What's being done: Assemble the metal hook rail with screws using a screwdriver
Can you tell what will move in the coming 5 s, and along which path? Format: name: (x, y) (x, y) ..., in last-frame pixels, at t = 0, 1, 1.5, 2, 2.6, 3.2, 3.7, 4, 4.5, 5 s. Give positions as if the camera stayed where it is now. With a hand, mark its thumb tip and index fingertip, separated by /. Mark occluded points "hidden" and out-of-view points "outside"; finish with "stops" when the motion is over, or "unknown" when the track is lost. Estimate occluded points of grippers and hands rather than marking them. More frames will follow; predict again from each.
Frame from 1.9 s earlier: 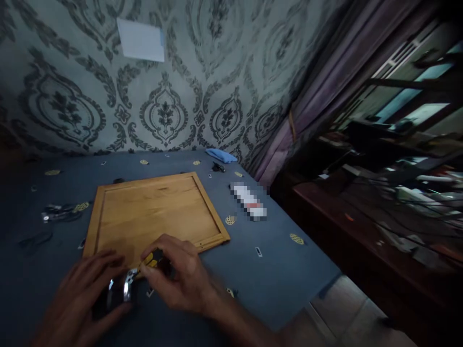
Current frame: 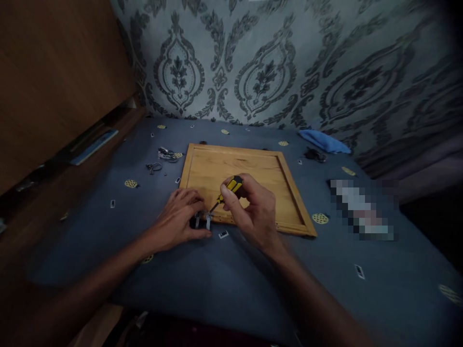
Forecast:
right hand: (222, 187)/(227, 196) (214, 188)/(222, 185) (218, 185)/(228, 188) (220, 183)/(231, 188) (224, 183)/(218, 180) (218, 187)/(215, 181) (215, 190)/(214, 184) (217, 187)/(231, 187) (214, 188)/(228, 188) (212, 189)/(220, 188)

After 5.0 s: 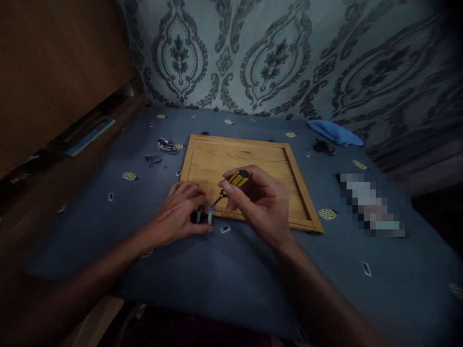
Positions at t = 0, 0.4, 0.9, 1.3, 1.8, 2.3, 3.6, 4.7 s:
right hand: (215, 182)/(223, 181) (211, 188)/(220, 185) (215, 182)/(225, 181) (216, 183)/(223, 184) (211, 188)/(228, 189) (211, 187)/(224, 186) (217, 179)/(239, 181) (216, 184)/(220, 180)

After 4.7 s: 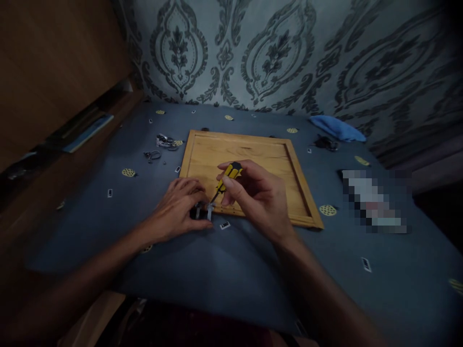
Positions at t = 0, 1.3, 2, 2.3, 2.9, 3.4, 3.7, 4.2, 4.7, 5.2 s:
yellow and black screwdriver: (226, 180) (228, 180) (228, 181) (227, 179) (225, 180) (226, 179) (227, 178) (238, 179) (230, 180) (227, 181)
right hand: (215, 179)/(219, 175) (215, 178)/(223, 174) (214, 181)/(223, 179) (214, 182)/(217, 174) (213, 179)/(220, 183) (215, 176)/(222, 180) (216, 175)/(224, 181) (233, 173)/(230, 173) (226, 175)/(226, 178) (219, 179)/(220, 181)

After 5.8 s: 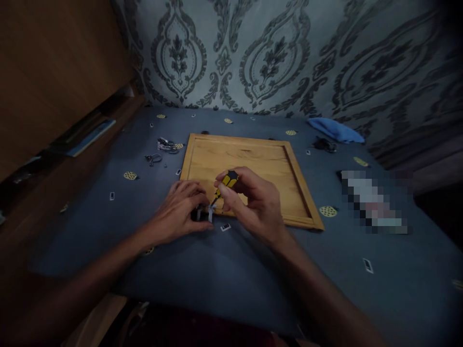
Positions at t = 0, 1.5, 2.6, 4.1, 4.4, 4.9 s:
yellow and black screwdriver: (225, 186) (227, 183) (231, 183) (232, 184) (243, 187) (243, 188)
left hand: (214, 229)/(210, 205) (213, 227)/(210, 207) (213, 226)/(210, 206) (213, 226)/(210, 205) (214, 227)/(211, 205) (197, 189)/(202, 191)
right hand: (213, 187)/(218, 184) (212, 179)/(224, 189) (223, 177)/(226, 183) (221, 181)/(226, 190) (231, 182)/(233, 188) (234, 184)/(233, 188)

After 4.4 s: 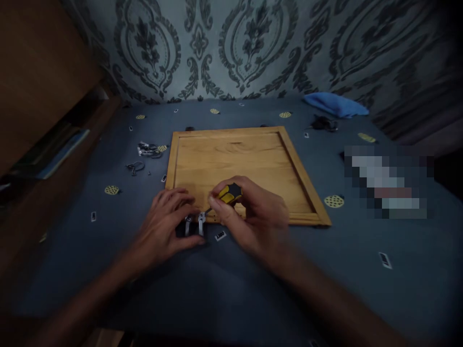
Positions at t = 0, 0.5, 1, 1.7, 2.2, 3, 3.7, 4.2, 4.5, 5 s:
left hand: (205, 238)/(200, 213) (178, 201)/(185, 202) (121, 168)/(133, 166) (120, 176)/(136, 168) (112, 182)/(122, 182) (132, 187)/(135, 191) (126, 185)/(129, 186) (125, 184)/(130, 186) (127, 186)/(131, 187) (126, 186)/(124, 190)

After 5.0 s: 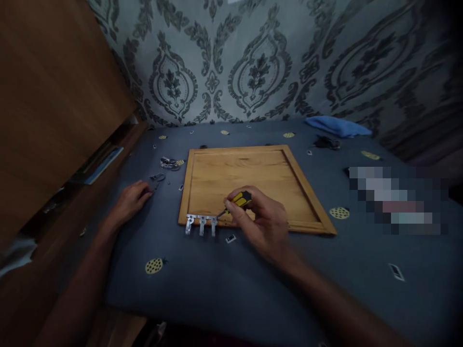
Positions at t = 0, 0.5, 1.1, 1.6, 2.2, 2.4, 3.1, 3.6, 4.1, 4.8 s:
left hand: (151, 193)/(149, 196) (153, 194)/(150, 199) (157, 191)/(152, 195) (160, 194)/(153, 197) (203, 208)/(198, 213) (212, 212)/(210, 217) (220, 217)/(215, 224) (221, 217)/(218, 221) (221, 217)/(214, 219) (220, 215)/(211, 216)
right hand: (227, 200)/(228, 206) (227, 199)/(228, 206) (227, 200)/(231, 209) (227, 200)/(231, 209) (228, 199)/(233, 210) (229, 199)/(236, 212) (228, 200)/(240, 212) (228, 200)/(243, 213) (230, 200)/(242, 214) (231, 199)/(246, 215)

